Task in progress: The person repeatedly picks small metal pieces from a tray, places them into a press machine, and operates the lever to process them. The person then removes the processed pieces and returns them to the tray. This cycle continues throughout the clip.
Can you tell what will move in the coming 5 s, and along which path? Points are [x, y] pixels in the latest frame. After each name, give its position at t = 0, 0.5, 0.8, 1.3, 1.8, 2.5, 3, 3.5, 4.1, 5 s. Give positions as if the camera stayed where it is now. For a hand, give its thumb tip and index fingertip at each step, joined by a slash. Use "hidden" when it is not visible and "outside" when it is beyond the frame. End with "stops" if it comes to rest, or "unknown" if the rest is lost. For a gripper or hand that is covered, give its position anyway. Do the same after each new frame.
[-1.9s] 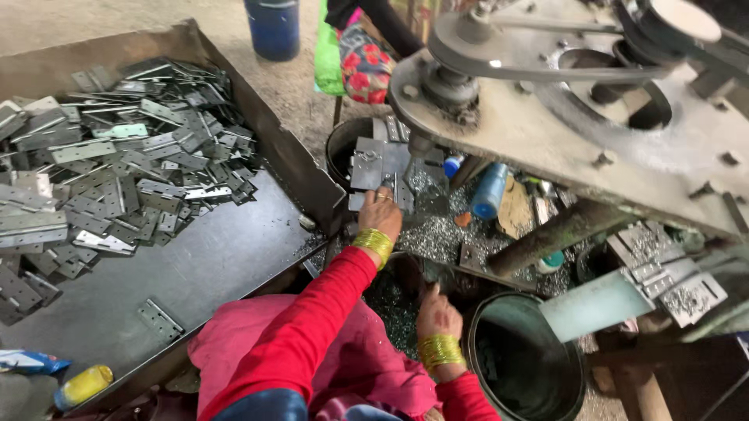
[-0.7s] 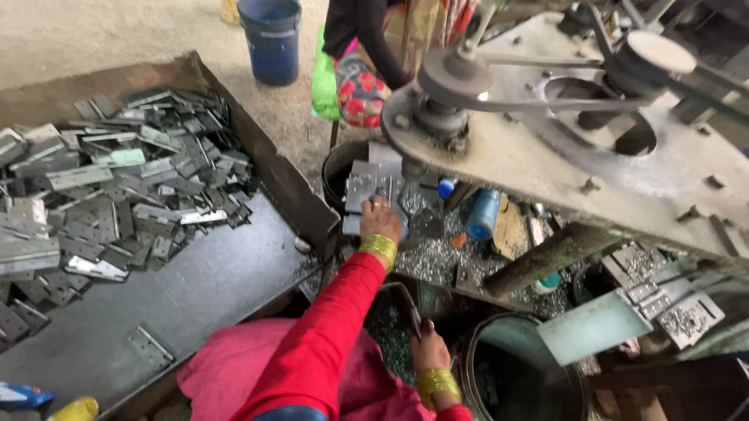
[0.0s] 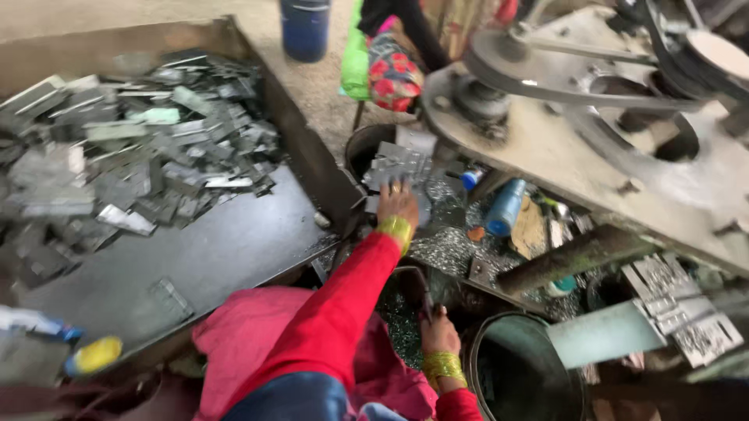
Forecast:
bent metal press lever: [424, 292] [439, 238] [436, 247] [442, 239] [447, 232] [435, 264] [426, 288] [422, 290] [430, 274] [430, 275]
steel hinge: [170, 301] [164, 272] [179, 275] [189, 297] [363, 274] [412, 206] [411, 174] [411, 172] [411, 158] [402, 175]
left hand: [409, 207]/[408, 191] [204, 261]/[190, 258] [199, 262]/[199, 261] [218, 261]/[221, 259] [366, 278]/[363, 250] [414, 234]/[412, 225] [417, 219]/[407, 212] [415, 217]/[407, 208] [413, 204]/[408, 200] [404, 218]/[403, 200]
right hand: [422, 320]/[432, 314] [449, 260]/[467, 239] [448, 243]/[464, 230] [393, 236]/[400, 222] [373, 271]/[374, 260] [442, 277]/[444, 275] [435, 313]/[444, 300] [437, 310]/[436, 317] [438, 298]/[442, 301] [441, 299]/[447, 291]

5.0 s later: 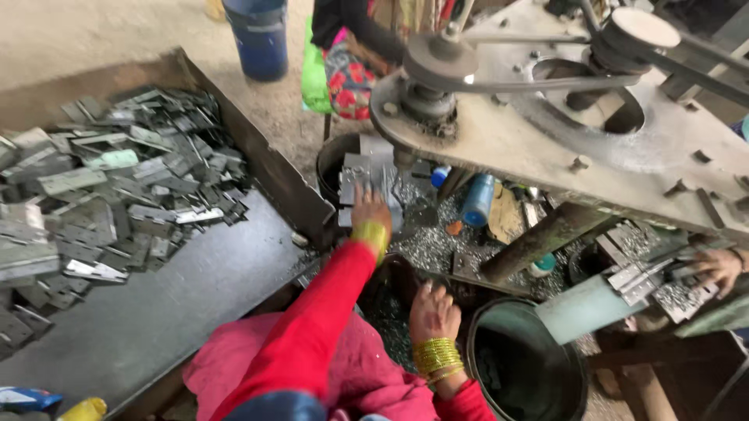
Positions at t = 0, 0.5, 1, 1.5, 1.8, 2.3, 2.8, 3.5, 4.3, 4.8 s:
bent metal press lever: [413, 275] [414, 260] [411, 268] [418, 286] [418, 284] [417, 277] [413, 288] [412, 285] [414, 292] [420, 293]
steel hinge: [370, 181] [392, 197] [379, 199] [379, 200] [376, 192] [375, 183] [373, 185] [374, 179] [378, 172] [378, 170]
left hand: [380, 223]/[376, 206] [403, 204]/[402, 204] [394, 226]/[387, 226] [394, 225]/[389, 228] [387, 229]/[382, 224] [387, 207]/[382, 207] [383, 214]/[378, 207] [385, 209]/[382, 202] [395, 200]/[388, 194] [393, 195]/[386, 185]
right hand: [428, 297]/[432, 289] [423, 278]/[427, 275] [424, 288]/[429, 277] [426, 303]/[435, 293] [424, 305]/[433, 293] [419, 300]/[430, 301] [413, 312]/[425, 312] [415, 305]/[428, 296] [419, 315]/[428, 323] [423, 315]/[434, 313]

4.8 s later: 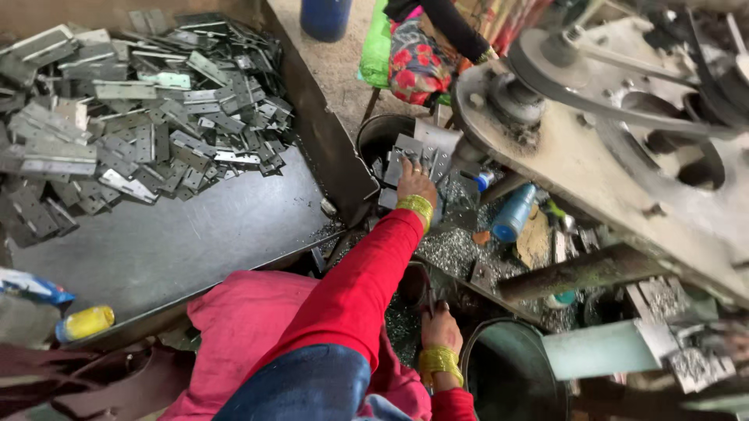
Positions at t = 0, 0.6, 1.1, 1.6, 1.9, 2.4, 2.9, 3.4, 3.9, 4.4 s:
bent metal press lever: [428, 290] [430, 293] [451, 261] [470, 264] [470, 263] [465, 255] [465, 261] [470, 268] [438, 244] [431, 257]
bunch of steel hinges: hidden hidden [242, 160] [252, 144] [245, 161] [222, 168] [232, 177] [212, 243] stops
steel hinge: hidden hidden hidden hidden hidden hidden hidden hidden [265, 215] [320, 222]
left hand: [433, 187]/[427, 176] [434, 190]/[428, 179] [362, 250]/[373, 241] [297, 165]/[280, 144] [274, 194]/[274, 165] [270, 189]/[242, 167] [267, 207]/[251, 186] [260, 159]/[244, 130] [253, 231]/[253, 228] [319, 217]/[317, 207]
right hand: [426, 311]/[437, 313] [426, 317]/[438, 315] [458, 287]/[477, 281] [488, 259]/[493, 258] [491, 263]/[493, 264] [487, 253]/[489, 260] [474, 261]/[477, 263] [474, 252]/[481, 252] [450, 262]/[464, 261] [418, 289]/[434, 274]

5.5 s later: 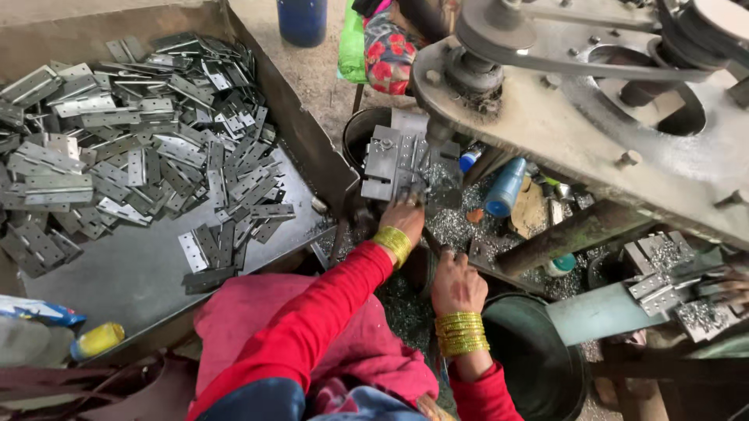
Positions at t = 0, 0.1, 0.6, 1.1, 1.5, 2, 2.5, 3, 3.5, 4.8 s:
bent metal press lever: [434, 244] [433, 242] [422, 272] [429, 272] [425, 277] [431, 276] [437, 249] [431, 244] [438, 268] [436, 276]
steel hinge: [410, 170] [406, 162] [406, 154] [410, 144] [406, 145] [404, 153] [436, 171] [405, 180] [406, 172] [402, 155]
left hand: [418, 215]/[417, 207] [409, 217]/[405, 221] [411, 200]/[404, 194] [413, 185]/[409, 177] [412, 186]/[413, 170] [413, 182]/[410, 171] [437, 190]/[436, 188] [418, 206]/[410, 210] [414, 209]/[410, 203] [417, 183]/[411, 180]
right hand: [446, 268]/[448, 260] [443, 262]/[447, 261] [433, 306]/[440, 305] [435, 293]/[447, 282] [425, 298]/[434, 294] [430, 302]/[446, 294] [444, 264]/[447, 262] [444, 265]/[447, 263] [441, 290]/[452, 277] [431, 303]/[435, 313]

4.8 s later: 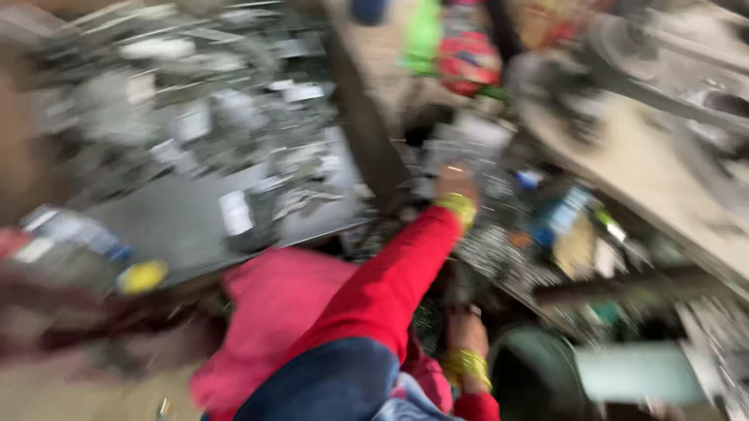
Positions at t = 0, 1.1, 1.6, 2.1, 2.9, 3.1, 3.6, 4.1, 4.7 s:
bent metal press lever: [461, 287] [471, 241] [466, 244] [469, 256] [448, 282] [457, 277] [442, 288] [442, 283] [481, 261]
steel hinge: hidden [302, 200] [315, 193] [466, 171] [464, 157] [468, 149] [459, 161] [456, 154] [496, 183]
left hand: [467, 190]/[462, 185] [304, 210]/[301, 189] [318, 194]/[310, 189] [465, 217]/[468, 199] [454, 199]/[447, 190] [459, 202]/[451, 191] [457, 187]/[455, 173] [459, 187]/[456, 180] [487, 208]/[495, 197]
right hand: [450, 312]/[452, 323] [478, 269]/[500, 266] [461, 278]/[482, 269] [455, 278]/[476, 271] [441, 302]/[454, 301] [450, 301]/[462, 306] [437, 308]/[450, 308] [437, 314]/[449, 306] [490, 279]/[491, 283]

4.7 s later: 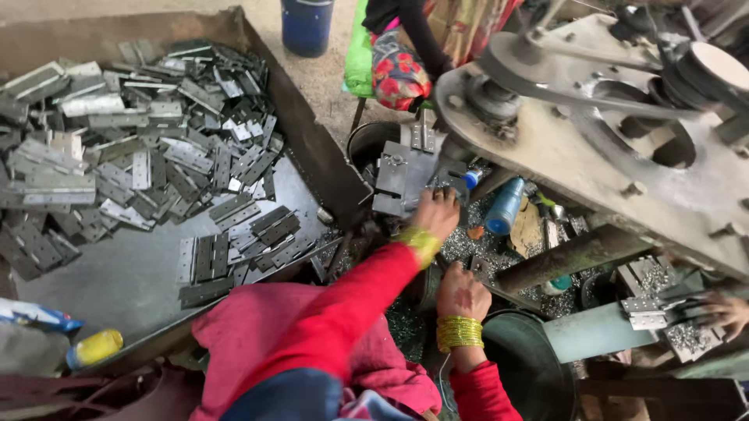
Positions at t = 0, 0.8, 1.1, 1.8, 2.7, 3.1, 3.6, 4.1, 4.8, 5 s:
bent metal press lever: [444, 262] [424, 296] [437, 279] [425, 291] [441, 287] [445, 285] [432, 280] [433, 277] [430, 277] [429, 272]
steel hinge: [445, 187] [410, 184] [411, 181] [407, 175] hidden hidden hidden hidden hidden hidden
steel hinge: [275, 226] [275, 226] [275, 226] [275, 226] [275, 226] [271, 224] [265, 230] [327, 240] [420, 185] [416, 184]
left hand: [440, 212]/[446, 200] [419, 218]/[413, 210] [418, 216]/[414, 214] [419, 210]/[417, 199] [280, 233]/[259, 220] [276, 230]/[274, 225] [268, 224]/[264, 224] [330, 245]/[323, 238] [425, 224]/[420, 215] [408, 233]/[404, 223]
right hand: [455, 277]/[457, 280] [429, 325]/[444, 312] [441, 307]/[447, 306] [434, 320]/[445, 308] [448, 325]/[461, 314] [447, 320]/[460, 317] [438, 308]/[449, 303] [443, 306]/[450, 305] [441, 301]/[443, 300] [438, 295]/[444, 295]

